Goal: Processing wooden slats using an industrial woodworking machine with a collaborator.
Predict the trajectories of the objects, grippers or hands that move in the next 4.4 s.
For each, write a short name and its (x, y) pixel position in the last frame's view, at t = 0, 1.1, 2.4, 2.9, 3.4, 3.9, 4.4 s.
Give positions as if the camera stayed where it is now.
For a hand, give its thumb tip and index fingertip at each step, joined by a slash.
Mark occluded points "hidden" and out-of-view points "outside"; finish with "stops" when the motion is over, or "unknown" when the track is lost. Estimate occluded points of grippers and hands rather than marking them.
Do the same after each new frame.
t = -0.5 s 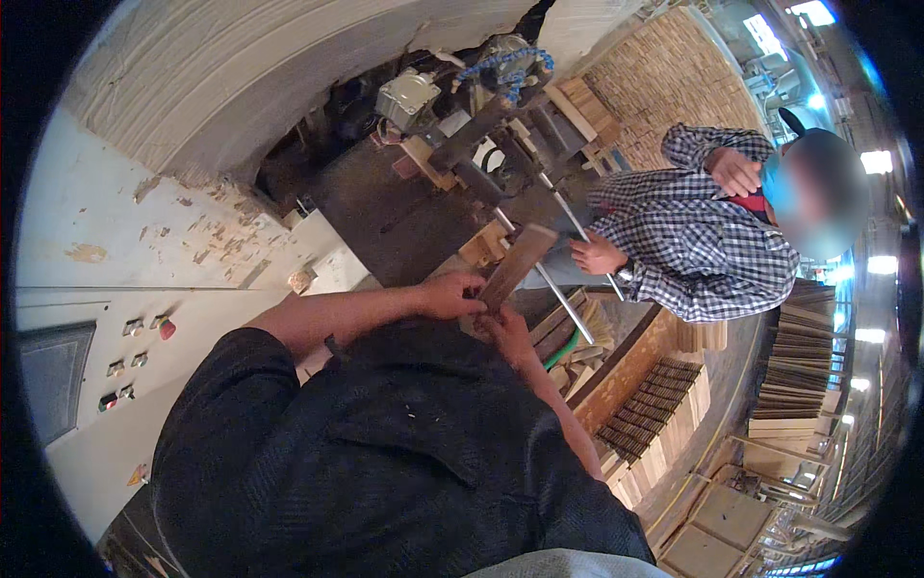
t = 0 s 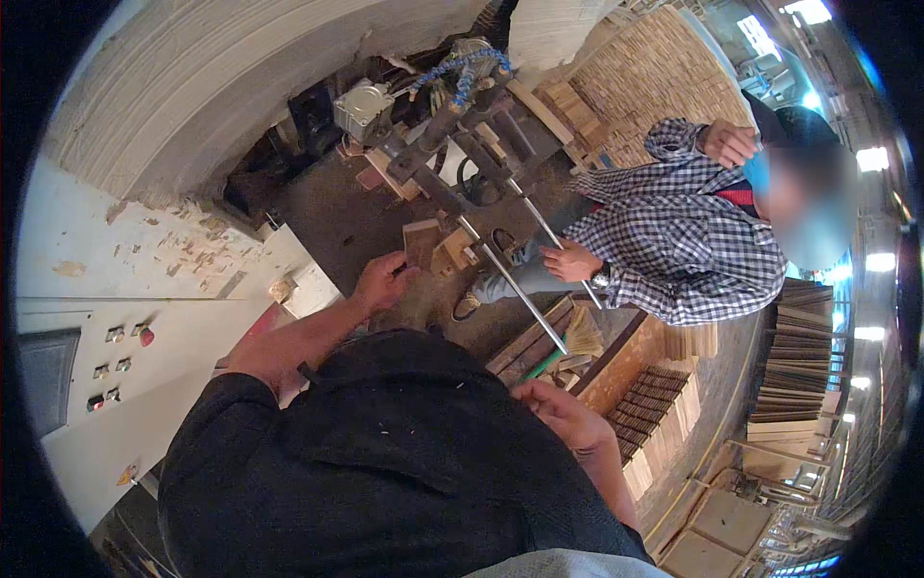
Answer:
darker brown wooden slat: (422, 246) (422, 230) (365, 307) (366, 308) (356, 272) (306, 172) (385, 166)
light tan wooden slat: (391, 173) (391, 173) (400, 172) (401, 176) (403, 175) (388, 254) (415, 297)
left hand: (416, 275)/(418, 263) (420, 265)/(419, 252) (377, 280)/(381, 268) (378, 283)/(380, 270) (378, 275)/(378, 261) (346, 192)/(339, 181) (404, 184)/(399, 173)
right hand: (527, 422)/(513, 397) (576, 424)/(538, 406) (403, 210)/(426, 183) (402, 208)/(424, 192) (403, 199)/(424, 194) (405, 294)/(424, 285) (435, 336)/(437, 321)

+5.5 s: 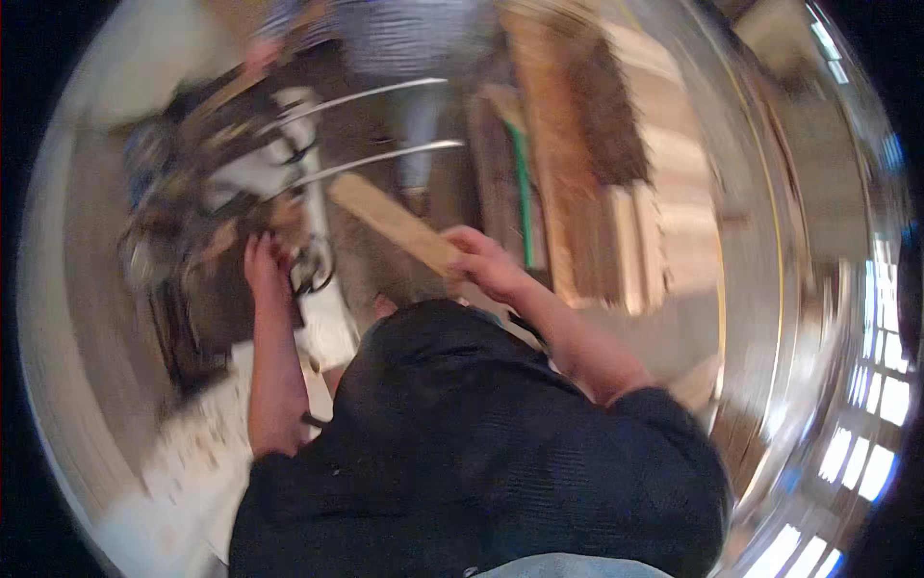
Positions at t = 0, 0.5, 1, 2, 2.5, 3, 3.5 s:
light tan wooden slat: (397, 224) (585, 233) (627, 247) stops
pale brown wooden slat: hidden (695, 282) (695, 282) (695, 282) (682, 280) (585, 360) hidden
left hand: (265, 235)/(263, 228) (590, 235)/(585, 239) (624, 222)/(603, 233) (634, 250)/(608, 222) (632, 252)/(613, 226) (446, 296)/(427, 279) (396, 316)/(387, 318)
right hand: (449, 258)/(440, 240) (595, 312)/(576, 299) (612, 329)/(606, 323) (731, 261)/(725, 255) (723, 253)/(709, 247) (605, 339)/(614, 333) (541, 301)/(537, 294)

